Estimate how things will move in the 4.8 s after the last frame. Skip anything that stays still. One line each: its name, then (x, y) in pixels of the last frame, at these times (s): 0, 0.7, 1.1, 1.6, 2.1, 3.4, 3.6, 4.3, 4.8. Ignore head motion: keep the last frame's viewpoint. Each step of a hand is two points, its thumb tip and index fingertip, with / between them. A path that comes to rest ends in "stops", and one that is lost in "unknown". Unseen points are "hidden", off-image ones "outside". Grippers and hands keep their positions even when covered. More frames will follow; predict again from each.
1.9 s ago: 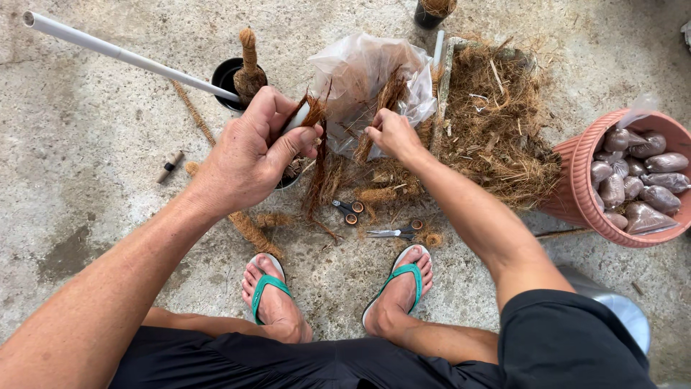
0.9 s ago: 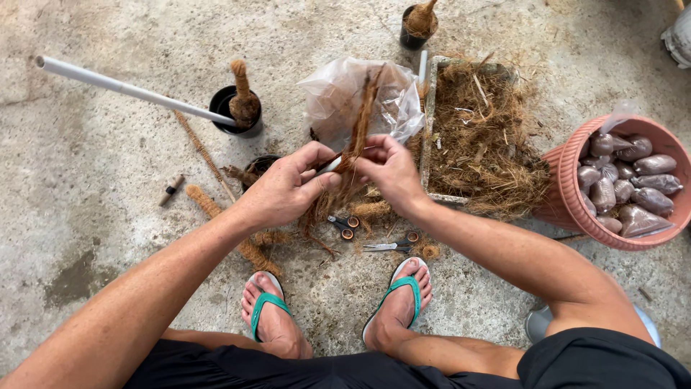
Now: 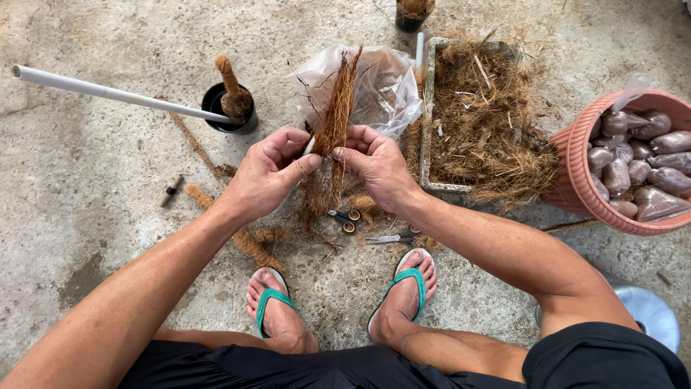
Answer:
short grey PVC pipe: (303, 158) (309, 151) (289, 177) (289, 176) (307, 173) (301, 165) (301, 165) (311, 148) (330, 151)
strip of brown coconut fibre: (337, 124) (331, 135) (317, 156) (323, 153) (341, 165) (347, 139) (348, 131) (335, 112) (335, 113)
left hand: (316, 161)/(317, 145) (321, 160)/(319, 146) (314, 146)/(309, 138) (314, 145)/(314, 136) (326, 169)/(335, 151) (325, 149)/(325, 133) (322, 147)/(322, 133) (304, 92)/(309, 90) (333, 90)/(337, 92)
right hand: (339, 151)/(336, 132) (338, 155)/(337, 131) (347, 153)/(343, 133) (344, 157)/(347, 143) (351, 143)/(344, 133) (377, 103)/(372, 106) (392, 92)/(385, 97) (372, 92)/(358, 92) (342, 146)/(341, 143)

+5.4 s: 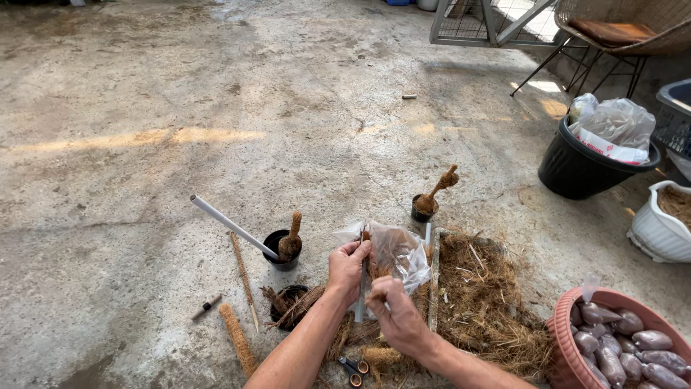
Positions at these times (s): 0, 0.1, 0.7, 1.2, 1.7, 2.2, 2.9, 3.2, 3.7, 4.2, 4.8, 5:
short grey PVC pipe: (361, 281) (356, 278) (337, 240) (334, 243) (325, 230) (245, 190) (250, 246) (242, 262) (234, 276) (231, 282) (224, 282) (223, 286)
strip of brown coconut fibre: (370, 265) (365, 271) (350, 265) (346, 275) (340, 254) (276, 188) (257, 200) (253, 203) (276, 221) (276, 223) (244, 225) (247, 227)
long coarse piece of coconut husk fibre: hidden hidden (397, 302) (465, 308) (468, 271) (417, 296) stops
left hand: (366, 244)/(369, 245) (362, 242)/(365, 243) (344, 239)/(346, 242) (345, 242)/(346, 245) (333, 229)/(330, 226) (258, 165)/(262, 154) (236, 207)/(248, 191) (236, 236)/(243, 214) (231, 246)/(246, 223) (232, 248)/(248, 227) stops
right hand: (369, 302)/(373, 304) (366, 317)/(369, 317) (406, 340)/(403, 334) (439, 316)/(435, 303) (440, 236)/(440, 227) (303, 180)/(297, 156) (261, 219)/(249, 177) (260, 211)/(253, 202) (278, 207)/(270, 200) (277, 214)/(270, 205) (262, 228)/(259, 224) (263, 230)/(260, 226)

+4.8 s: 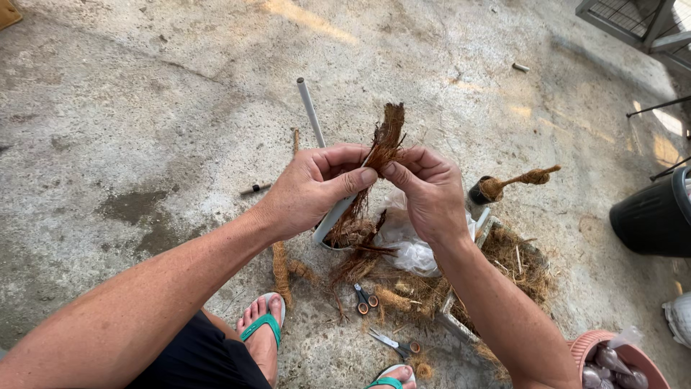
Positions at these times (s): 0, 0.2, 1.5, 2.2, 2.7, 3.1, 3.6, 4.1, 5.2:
short grey PVC pipe: (340, 205) (337, 209) (343, 187) (333, 205) (329, 216) (352, 211) (345, 215) (345, 209) (342, 208)
strip of brown coconut fibre: (378, 157) (380, 160) (368, 175) (372, 152) (372, 176) (381, 207) (380, 202) (384, 193) (392, 165)
left hand: (372, 178)/(383, 162) (371, 178)/(381, 166) (353, 199)/(352, 195) (362, 175)/(374, 160) (363, 194)/(376, 182) (365, 221)/(379, 211) (360, 229)/(365, 212) (363, 224)/(370, 209) (364, 226)/(367, 204)
right hand: (390, 168)/(387, 162) (390, 170)/(386, 164) (481, 131)/(480, 133) (408, 176)/(402, 151) (406, 166)/(407, 121) (408, 194)/(400, 183) (442, 162)/(441, 158) (421, 206)/(413, 147) (434, 150)/(449, 118)

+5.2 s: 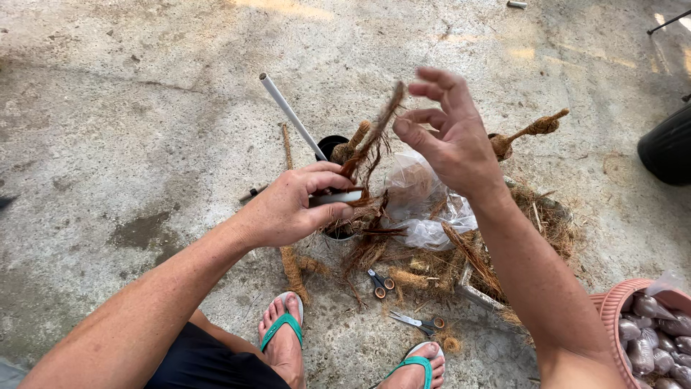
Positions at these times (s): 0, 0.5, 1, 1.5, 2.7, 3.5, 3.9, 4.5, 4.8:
short grey PVC pipe: (324, 199) (321, 193) (313, 194) (302, 194) (317, 190) (301, 189) (326, 202) stops
strip of brown coconut fibre: (367, 146) (364, 133) (359, 139) (376, 145) (413, 138) (379, 150) (388, 149) stops
left hand: (348, 213)/(350, 190) (345, 205)/(344, 182) (337, 205)/(335, 184) (342, 206)/(340, 183) (358, 209)/(366, 187) (343, 204)/(346, 185) (353, 218)/(357, 193) stops
right hand: (404, 122)/(417, 85) (379, 149)/(374, 145) (490, 70)/(486, 67) (421, 154)/(421, 105) (501, 76)/(496, 74) (413, 172)/(413, 140) (389, 170)/(384, 148) (403, 158)/(406, 123) (419, 135)/(397, 109)

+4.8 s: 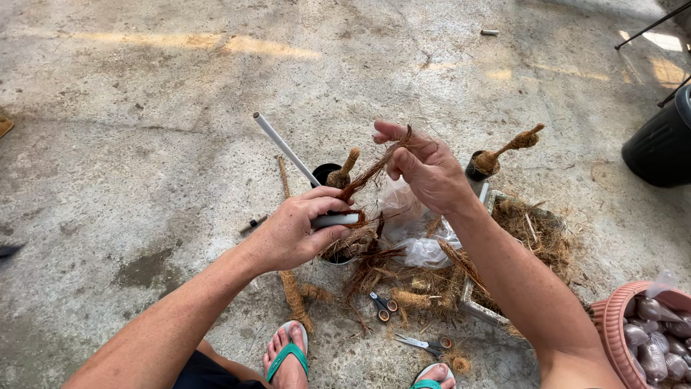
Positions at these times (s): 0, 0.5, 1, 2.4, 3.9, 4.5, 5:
short grey PVC pipe: (321, 220) (316, 218) (317, 219) (321, 234) (291, 224) (297, 227) (304, 206)
strip of brown coconut fibre: (373, 171) (373, 166) (373, 170) (362, 199) (364, 174) (357, 187) (380, 149)
left hand: (345, 234)/(349, 214) (343, 228)/(345, 208) (343, 234)/(346, 212) (347, 218)/(359, 198) (312, 191)/(320, 185) (323, 203)/(330, 195) (328, 216)/(329, 192)
right hand: (403, 155)/(382, 133) (465, 126)/(407, 111) (408, 146)/(395, 143) (356, 202)/(353, 192) (430, 176)/(424, 172) (359, 211)/(356, 167) (396, 158)/(384, 145)

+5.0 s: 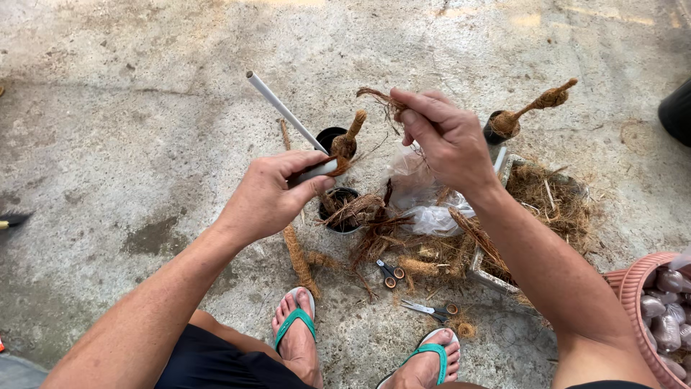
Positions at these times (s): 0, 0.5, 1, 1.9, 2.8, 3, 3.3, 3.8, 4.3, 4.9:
short grey PVC pipe: (304, 174) (293, 184) stops
strip of brown coconut fibre: (387, 108) (339, 173) (332, 177) (344, 169) (347, 173) (345, 171) (349, 168) (351, 165) (344, 173) (336, 182)
left hand: (331, 184)/(331, 159) (338, 189)/(334, 154) (337, 191)/(330, 145) (342, 190)/(341, 163) (342, 188)/(345, 164) (342, 189)/(343, 161) (342, 190)/(341, 169) (339, 191)/(340, 173) (335, 197)/(342, 184) (348, 196)/(342, 165)
right hand: (405, 119)/(391, 104) (367, 173)/(361, 163) (358, 179)/(353, 170) (363, 172)/(356, 157) (361, 178)/(360, 158) (363, 175)/(363, 161) (366, 174)/(362, 162) (370, 177)/(364, 157) (360, 199)/(348, 171) (363, 189)/(350, 175)

